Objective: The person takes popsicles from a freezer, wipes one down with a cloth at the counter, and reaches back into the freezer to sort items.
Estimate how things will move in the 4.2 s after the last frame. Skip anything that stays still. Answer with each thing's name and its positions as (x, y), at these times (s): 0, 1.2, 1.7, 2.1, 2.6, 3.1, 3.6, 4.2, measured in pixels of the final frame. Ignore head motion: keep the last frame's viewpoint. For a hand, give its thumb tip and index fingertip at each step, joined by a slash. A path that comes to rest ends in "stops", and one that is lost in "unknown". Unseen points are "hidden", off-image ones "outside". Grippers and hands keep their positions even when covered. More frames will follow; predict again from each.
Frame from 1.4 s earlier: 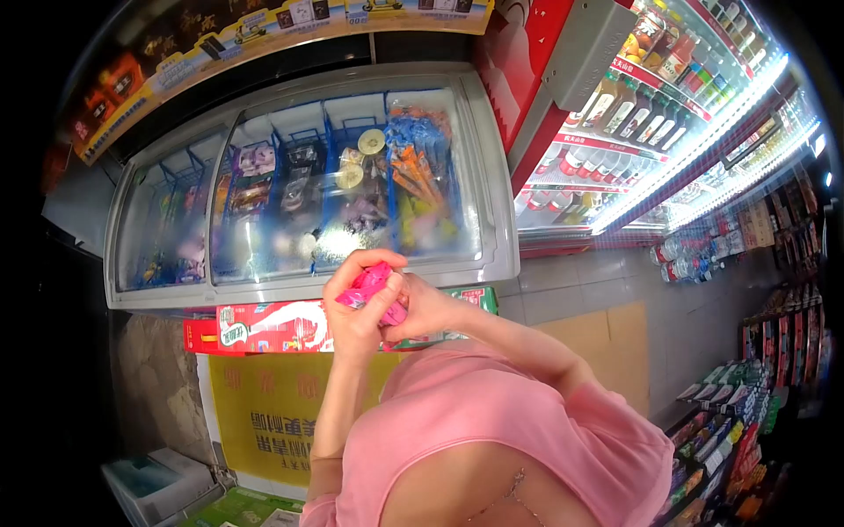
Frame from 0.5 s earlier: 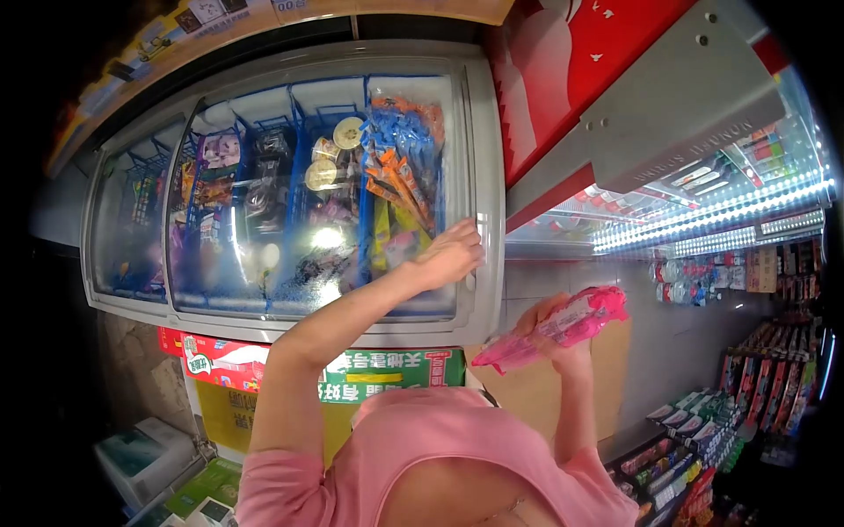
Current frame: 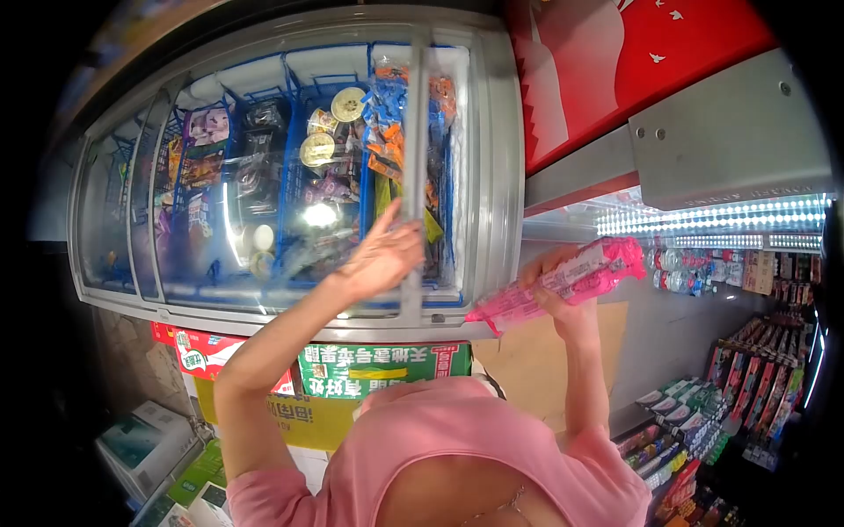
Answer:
bunch of pink popsicles: (561, 283) (425, 173) (432, 157) (418, 151) (423, 153) (420, 156) (414, 150) (434, 149)
sliding glass freezer lid: (280, 182) (235, 189) stops
left hand: (415, 258)/(411, 257) (396, 169)/(388, 161) (404, 166)/(395, 161) (403, 168)/(402, 161) (406, 172)/(401, 160) (410, 180)/(399, 160) (408, 177)/(397, 161) (401, 160)/(391, 156)
right hand: (534, 295)/(551, 271) (411, 164)/(423, 156) (413, 159)/(424, 153) (403, 164)/(413, 149) (411, 166)/(416, 155) (410, 173)/(411, 161) (404, 167)/(406, 157) (416, 157)/(429, 146)

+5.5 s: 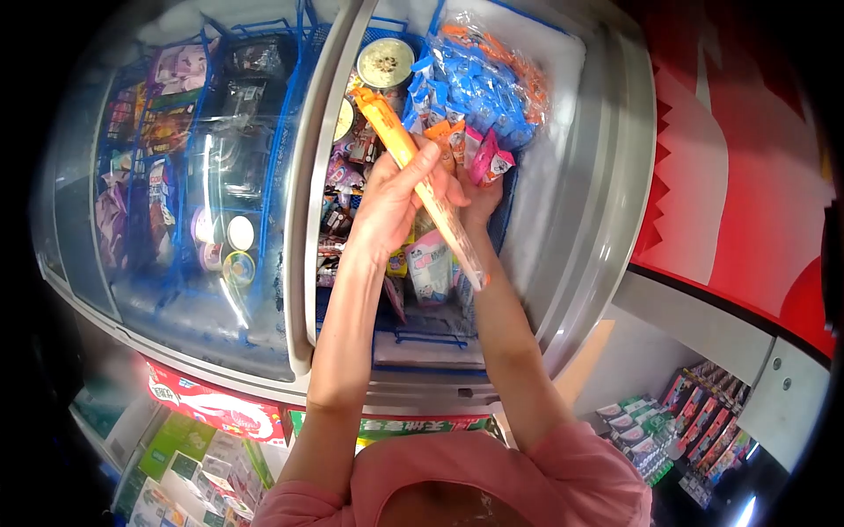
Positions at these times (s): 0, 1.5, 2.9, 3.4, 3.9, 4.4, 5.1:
orange popsicle stick pack: (419, 178) (401, 231) (371, 251) (381, 258) (409, 394) outside outside
orange popsicle stick pack: hidden hidden (448, 146) (484, 156) (526, 393) outside outside
bunch of orange popsicles: (448, 142) (446, 148) (432, 152) stops
left hand: (433, 143)/(435, 159) (423, 208)/(401, 191) (379, 234)/(373, 231) (391, 242)/(389, 238) (456, 412)/(432, 357) outside outside
right hand: (459, 164)/(481, 153) (459, 180)/(494, 162) (437, 183)/(455, 177) (487, 157)/(501, 152) (537, 381)/(565, 359) outside outside

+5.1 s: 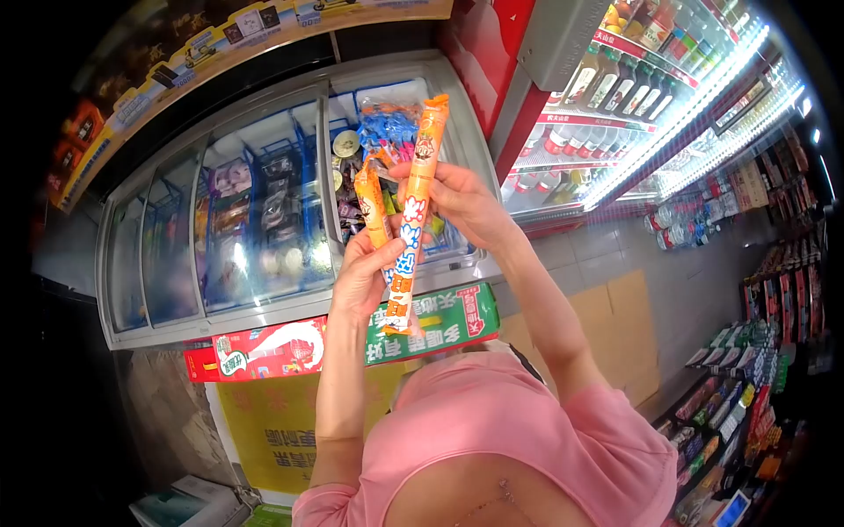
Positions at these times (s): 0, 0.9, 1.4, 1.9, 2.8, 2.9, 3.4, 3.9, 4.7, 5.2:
sliding glass freezer lid: (260, 215) (260, 215) (260, 215) (260, 215) (260, 215) (260, 215) (260, 215) (260, 215) (260, 215) (270, 195)
orange popsicle stick pack: (380, 237) (341, 256) (352, 244) (349, 241) (360, 235) (359, 235) (357, 230) (364, 230) (332, 241) (324, 265)
orange popsicle stick pack: (415, 211) (435, 114) (387, 159) (391, 164) hidden hidden hidden hidden hidden hidden
left hand: (405, 241)/(409, 218) (343, 236)/(350, 233) (358, 233)/(362, 232) (358, 232)/(362, 232) (365, 224)/(370, 227) (363, 223)/(369, 228) (364, 220)/(368, 223) (373, 221)/(377, 222) (334, 224)/(330, 226) (319, 255)/(317, 259)
right hand: (428, 180)/(397, 175) (431, 115)/(438, 111) (389, 173)/(390, 163) (396, 181)/(401, 179) (418, 201)/(434, 195) (418, 198)/(433, 194) (410, 188)/(426, 185) (421, 186)/(423, 193) (357, 180)/(346, 165) (338, 207)/(348, 210)

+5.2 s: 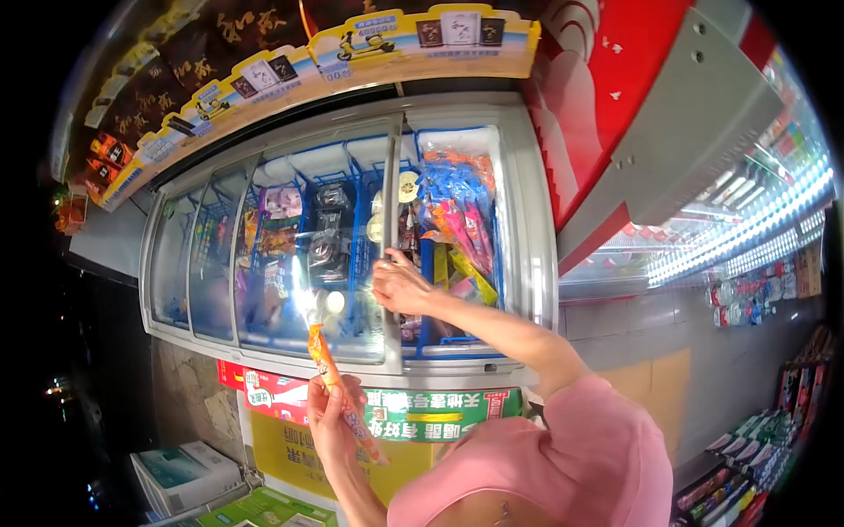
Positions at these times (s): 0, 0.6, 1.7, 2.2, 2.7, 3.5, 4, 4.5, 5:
sliding glass freezer lid: (314, 240) (381, 248) (378, 276) (378, 276) (362, 269) (327, 231) stops
orange popsicle stick pack: (340, 393) (408, 404) (688, 499) (544, 463) (316, 403) (369, 319) (358, 321) (360, 320) (376, 319)
left hand: (336, 385)/(335, 381) (414, 403)/(410, 384) (689, 508)/(692, 498) (557, 468)/(557, 451) (314, 395)/(321, 387) (369, 316)/(381, 312) (355, 317)/(368, 314) (360, 319)/(371, 315) (380, 317)/(383, 309)
right hand: (376, 292)/(386, 294) (515, 292)/(518, 290) (698, 496)/(705, 486) (603, 433)/(600, 414) (517, 301)/(527, 301) (459, 237)/(489, 215) (456, 230)/(465, 214) (461, 231)/(474, 216) (462, 245)/(469, 228)

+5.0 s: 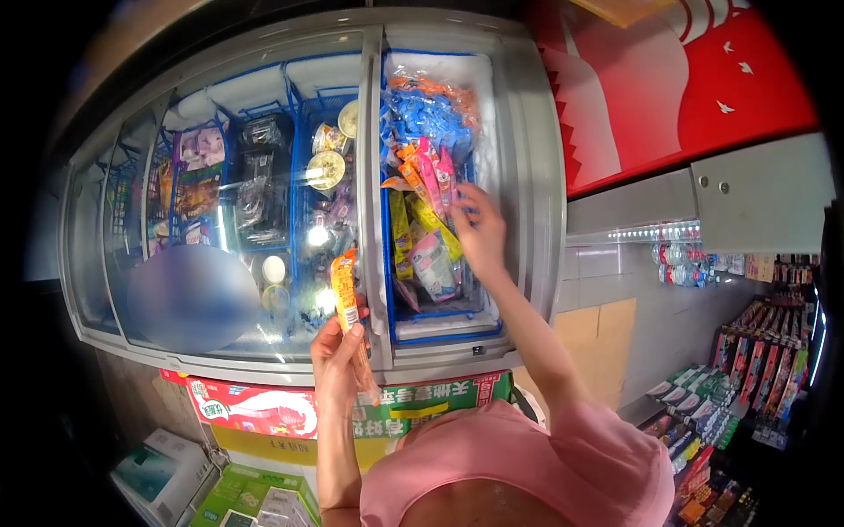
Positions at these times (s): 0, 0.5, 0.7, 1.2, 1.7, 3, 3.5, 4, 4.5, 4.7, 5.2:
sliding glass freezer lid: (260, 204) (261, 202) (271, 205) (345, 234) (383, 271) hidden hidden hidden hidden hidden hidden
orange popsicle stick pack: (352, 324) (365, 325) (376, 322) (496, 304) (526, 319) (726, 427) (714, 403) (724, 399) (723, 421) (724, 425) (720, 438)
left hand: (358, 324)/(358, 307) (363, 307)/(370, 305) (378, 309)/(385, 306) (509, 293)/(509, 291) (543, 310)/(539, 307) (728, 428)/(722, 431) (714, 408)/(711, 406) (723, 403)/(720, 401) (722, 424)/(720, 422) (723, 426)/(722, 426) (718, 442)/(716, 440)
right hand: (454, 211)/(463, 188) (563, 283)/(562, 267) (571, 283)/(568, 267) (576, 284)/(577, 266) (581, 281)/(580, 267) (568, 462)/(564, 464) (622, 450)/(619, 449) (695, 458)/(695, 457) (673, 497)/(674, 498) (669, 502)/(670, 504) (676, 491)/(674, 492)

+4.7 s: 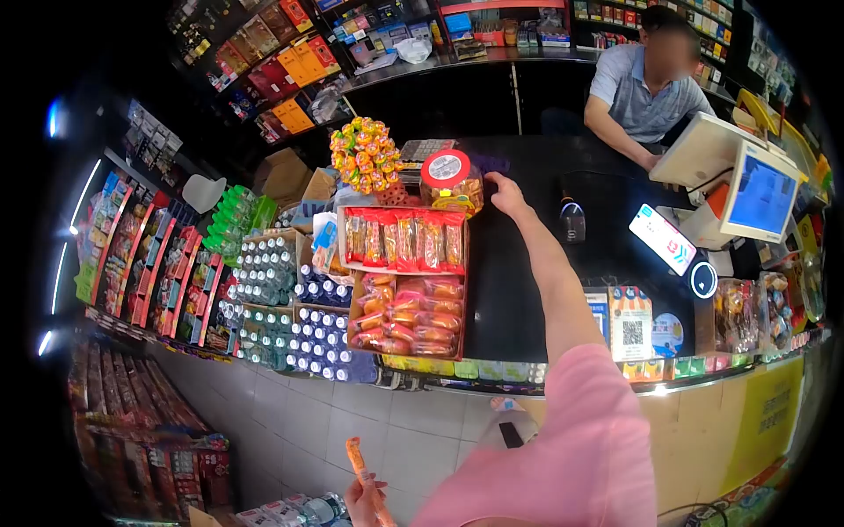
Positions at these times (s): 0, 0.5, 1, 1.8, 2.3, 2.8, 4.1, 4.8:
orange popsicle stick pack: (367, 482) (367, 440) (339, 463) outside outside (279, 518) outside outside
purple cloth: (491, 166) (500, 216) (489, 352) (311, 489) (318, 522) (309, 500) (291, 468) (275, 501)
left hand: (372, 480)/(373, 477) (371, 430)/(377, 427) (340, 459)/(348, 449) outside/(307, 515) outside/(266, 519) (271, 514)/(277, 503) outside outside/(301, 526)
right hand: (493, 193)/(486, 178) (514, 259)/(518, 258) (507, 320)/(480, 318) (302, 505)/(297, 492) (308, 486)/(306, 490) (305, 493)/(296, 487) (289, 474)/(277, 465) (266, 504)/(261, 499)

